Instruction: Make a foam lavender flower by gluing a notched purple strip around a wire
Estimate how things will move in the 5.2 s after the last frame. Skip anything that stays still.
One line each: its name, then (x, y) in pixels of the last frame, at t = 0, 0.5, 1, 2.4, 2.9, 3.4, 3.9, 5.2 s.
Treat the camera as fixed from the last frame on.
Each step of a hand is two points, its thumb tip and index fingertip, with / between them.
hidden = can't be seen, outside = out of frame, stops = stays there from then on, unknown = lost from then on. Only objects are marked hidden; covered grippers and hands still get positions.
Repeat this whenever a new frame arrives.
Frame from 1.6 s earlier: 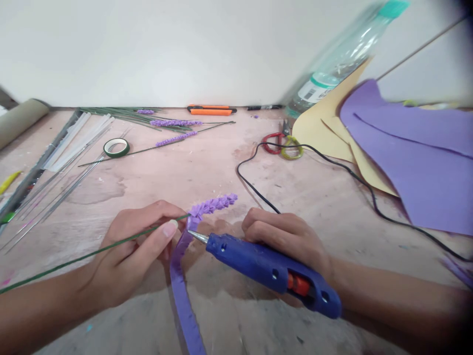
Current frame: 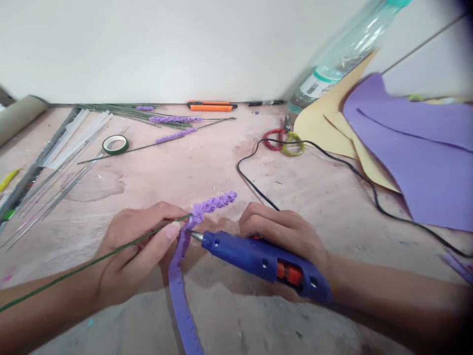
blue hot glue gun: (262, 261) (264, 244) hidden (297, 167) stops
green wire with purple foam lavender strip: (194, 214) (195, 212) (195, 213) (199, 218) (202, 220) (202, 218) (204, 224) (204, 229)
left hand: (178, 222)/(194, 227) (173, 222)/(192, 225) (173, 216)/(190, 223) (185, 206)/(201, 239) (197, 241)/(210, 236) (197, 242)/(200, 260) (199, 246)/(206, 261) (192, 219)/(205, 251)
right hand: (257, 270)/(247, 249) (255, 243)/(250, 233) unknown

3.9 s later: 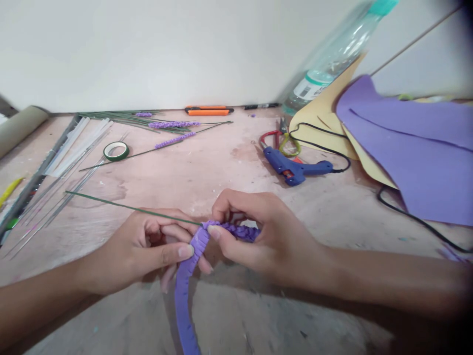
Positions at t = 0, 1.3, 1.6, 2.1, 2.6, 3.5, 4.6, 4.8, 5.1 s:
green wire with purple foam lavender strip: (205, 227) (206, 232) (204, 230) (203, 231) (201, 237) (200, 236) (198, 243) stops
left hand: (201, 248)/(208, 264) (194, 222)/(207, 253) (197, 242)/(207, 258) (200, 249)/(204, 268) (199, 252)/(199, 253) (197, 231)/(200, 251) (197, 241)/(198, 255) (200, 267)/(198, 257) (202, 255)/(196, 257)
right hand: (213, 228)/(221, 234) (201, 221)/(215, 257) (204, 218)/(227, 251) (203, 227)/(213, 248) (200, 232)/(211, 243) (199, 237)/(210, 245) (199, 242)/(211, 272) (201, 240)/(220, 271) (202, 231)/(208, 271)

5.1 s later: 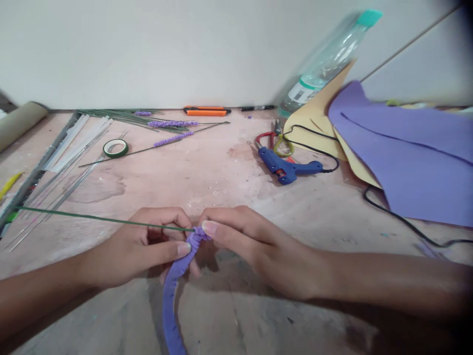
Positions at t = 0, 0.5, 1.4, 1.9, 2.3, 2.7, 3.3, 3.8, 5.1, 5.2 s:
left hand: (197, 245)/(192, 248) (195, 245)/(192, 249) (193, 231)/(189, 252) (196, 230)/(193, 252) (194, 234)/(192, 252) (195, 233)/(192, 249) (195, 230)/(198, 241) (200, 237)/(199, 243) (194, 221)/(197, 239) (194, 221)/(197, 240)
right hand: (198, 223)/(203, 260) (194, 233)/(206, 252) (194, 234)/(207, 261) (196, 237)/(203, 253) (197, 245)/(204, 249) (196, 245)/(204, 245) (195, 227)/(208, 254) (197, 229)/(203, 241) (198, 233)/(209, 248) (198, 233)/(209, 246)

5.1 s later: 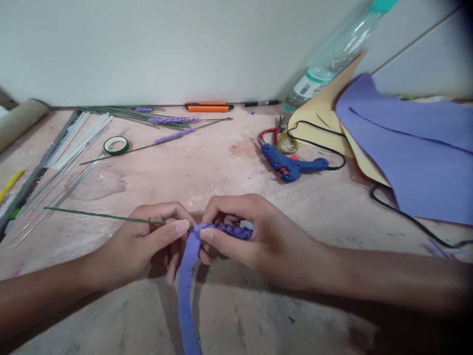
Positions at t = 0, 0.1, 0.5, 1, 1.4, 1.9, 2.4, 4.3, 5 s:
blue hot glue gun: (286, 164) (286, 164) (286, 164) (286, 164) (286, 164) (286, 164) (286, 164) (268, 202) (252, 148)
green wire with purple foam lavender strip: (196, 230) (196, 229) (196, 233) (194, 240) (195, 231) (199, 224) (197, 206) (185, 203) (183, 212)
left hand: (195, 220)/(198, 238) (194, 219)/(198, 239) (202, 232)/(188, 248) (197, 235)/(182, 252) (198, 239)/(192, 240) (189, 220)/(186, 229) (191, 231)/(190, 216) (165, 200)/(159, 249) (170, 205)/(156, 243)
right hand: (199, 232)/(210, 247) (199, 232)/(210, 245) (200, 238)/(207, 246) (199, 248)/(197, 248) (205, 236)/(201, 239) (211, 228)/(213, 240) (204, 205)/(201, 215) (246, 209)/(250, 213) (253, 152)/(265, 150)

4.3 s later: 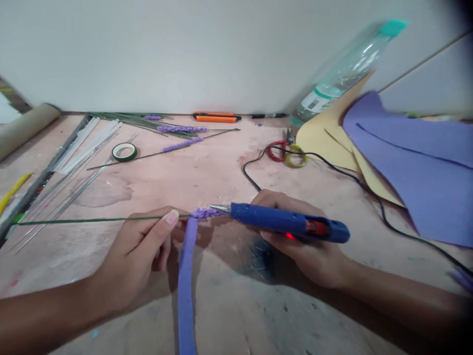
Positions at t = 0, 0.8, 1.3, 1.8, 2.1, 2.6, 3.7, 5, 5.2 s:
blue hot glue gun: (285, 222) (263, 161) (287, 260) (263, 250) (262, 250) (265, 252) (265, 257) (263, 269) (260, 268)
green wire with purple foam lavender strip: (194, 216) (192, 226) (192, 218) stops
left hand: (173, 213)/(165, 265) (178, 218)/(161, 259) (175, 211)/(175, 248) (170, 215)/(155, 259) (171, 215)/(156, 259) (177, 220)/(173, 258) (176, 219)/(161, 261) stops
right hand: (258, 226)/(263, 231) (263, 165)/(276, 165) (262, 260)/(257, 239) (250, 257)/(244, 247) (249, 258)/(244, 246) (251, 262)/(246, 248) (251, 267)/(252, 253) (259, 286)/(252, 260) (256, 283)/(250, 260)

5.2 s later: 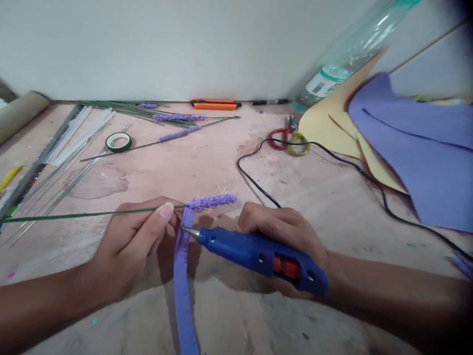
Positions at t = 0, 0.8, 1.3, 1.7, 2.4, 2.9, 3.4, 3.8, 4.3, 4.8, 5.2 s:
blue hot glue gun: (260, 255) (254, 253) (262, 247) (275, 212) (291, 170) stops
green wire with purple foam lavender strip: (190, 207) (189, 209) (190, 208) (191, 209) (199, 223) (198, 216) (201, 218) (201, 217) (201, 211) (201, 216) (201, 219)
left hand: (172, 205)/(159, 251) (172, 208)/(156, 251) (169, 208)/(157, 253) (169, 207)/(179, 238) (182, 211)/(196, 244) (179, 208)/(202, 238) (183, 210)/(199, 233) (186, 208)/(202, 239) (211, 245)/(211, 243) (204, 246)/(196, 264) (195, 207)/(206, 250)
right hand: (255, 270)/(249, 248) (246, 264)/(242, 247) (251, 258)/(242, 234) unknown

